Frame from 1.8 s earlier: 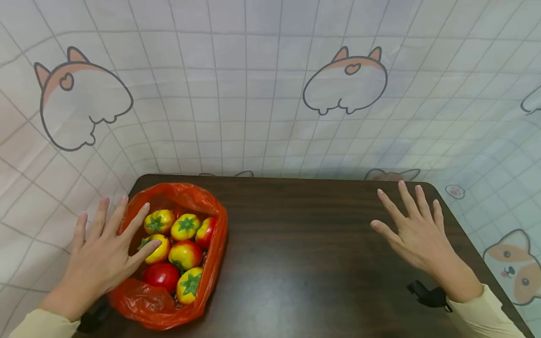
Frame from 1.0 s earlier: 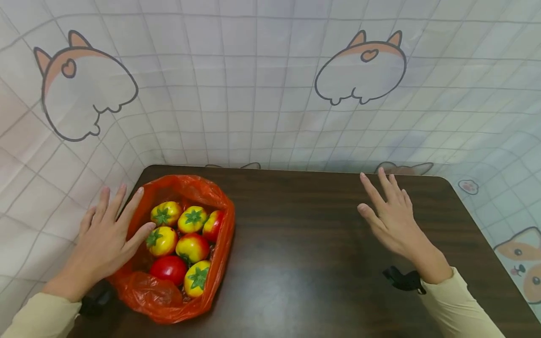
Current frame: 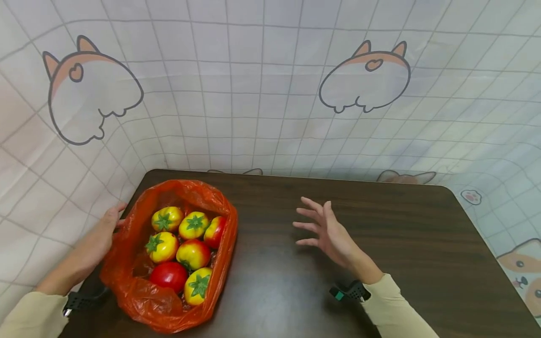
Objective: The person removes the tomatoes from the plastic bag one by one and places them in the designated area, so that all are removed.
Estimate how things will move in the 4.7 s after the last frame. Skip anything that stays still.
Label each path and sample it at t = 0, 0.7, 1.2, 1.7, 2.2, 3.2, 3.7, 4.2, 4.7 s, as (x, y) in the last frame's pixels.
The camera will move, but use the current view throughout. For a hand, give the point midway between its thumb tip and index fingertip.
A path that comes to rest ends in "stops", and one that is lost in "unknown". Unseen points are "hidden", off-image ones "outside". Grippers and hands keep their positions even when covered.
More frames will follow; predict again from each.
red plastic bag: (173, 254) (182, 255) (186, 253) (194, 253) (210, 252) (253, 254) (272, 254) (289, 253) (296, 252)
yellow-red tomato: (199, 286) (209, 287) (211, 288) (220, 285) (237, 284) (281, 283) (300, 284) (317, 284) (324, 283)
yellow-red tomato: (194, 255) (202, 257) (205, 256) (213, 254) (229, 254) (270, 253) (289, 253) (307, 253) (313, 253)
red tomato: (168, 277) (177, 280) (180, 279) (188, 278) (204, 278) (248, 277) (266, 277) (284, 274) (290, 274)
left hand: (129, 206) (144, 215) (148, 222) (154, 225) (169, 225) (211, 224) (231, 223) (249, 221) (254, 219)
right hand: (311, 199) (260, 217) (246, 218) (244, 218) (255, 218) (291, 217) (309, 218) (327, 220) (338, 220)

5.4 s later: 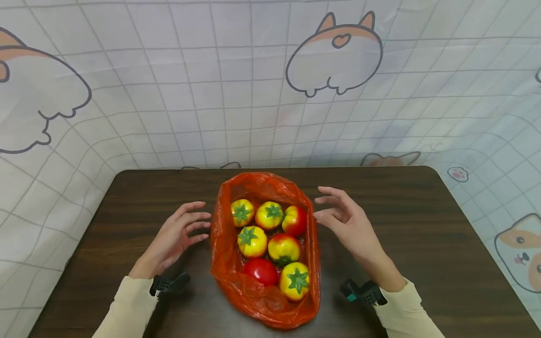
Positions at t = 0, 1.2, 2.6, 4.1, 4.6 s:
yellow-red tomato: (295, 281) (295, 281) (295, 287) (308, 257) (326, 235)
left hand: (207, 207) (217, 218) stops
right hand: (315, 202) (292, 268) (289, 284) (310, 254) (328, 234)

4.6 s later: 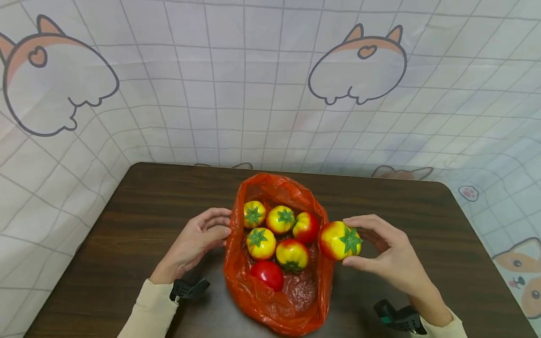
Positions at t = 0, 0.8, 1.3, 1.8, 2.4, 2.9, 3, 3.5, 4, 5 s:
yellow-red tomato: (340, 241) (349, 222) (348, 222) (348, 226) (343, 228) stops
right hand: (342, 240) (348, 222) (347, 221) (347, 223) (345, 224) (348, 223) (350, 222) (358, 216) (335, 224) (299, 239)

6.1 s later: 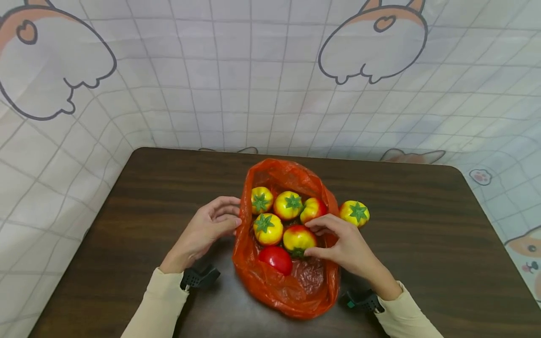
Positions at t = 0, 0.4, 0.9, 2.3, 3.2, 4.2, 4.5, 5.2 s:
yellow-red tomato: (299, 240) (300, 240) (300, 243) (303, 244) (336, 219) (378, 215) (383, 214) (391, 214)
right hand: (303, 236) (303, 237) (302, 240) (305, 241) (341, 218) (382, 214) (386, 213) (393, 212)

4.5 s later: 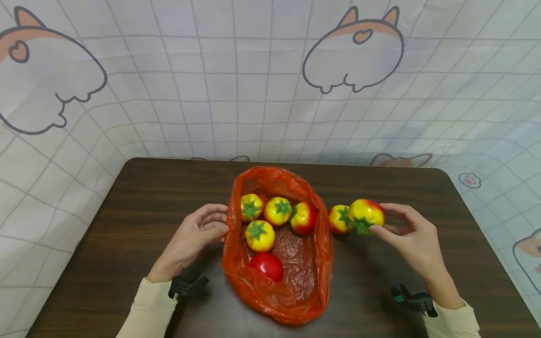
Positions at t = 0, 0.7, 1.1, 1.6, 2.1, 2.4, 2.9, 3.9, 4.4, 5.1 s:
right hand: (372, 215) (379, 215) (380, 216) (376, 217) (375, 216) (381, 215) (386, 213) (364, 210) (330, 217) (299, 229)

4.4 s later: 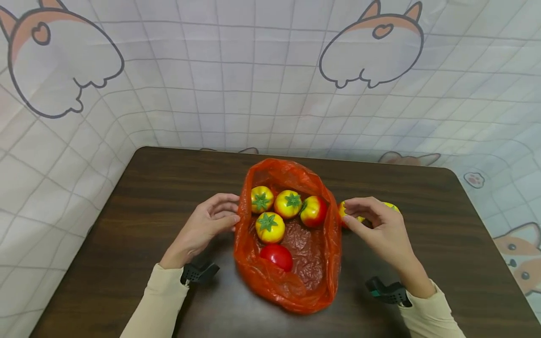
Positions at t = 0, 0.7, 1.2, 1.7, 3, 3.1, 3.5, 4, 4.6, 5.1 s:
red tomato: (276, 258) (276, 258) (276, 258) (276, 258) (276, 258) (276, 258) (277, 258) (282, 255) (297, 238) (322, 226)
right hand: (341, 212) (310, 223) (299, 234) (287, 246) (278, 257) (278, 258) (280, 257) (286, 252) (301, 237) (327, 227)

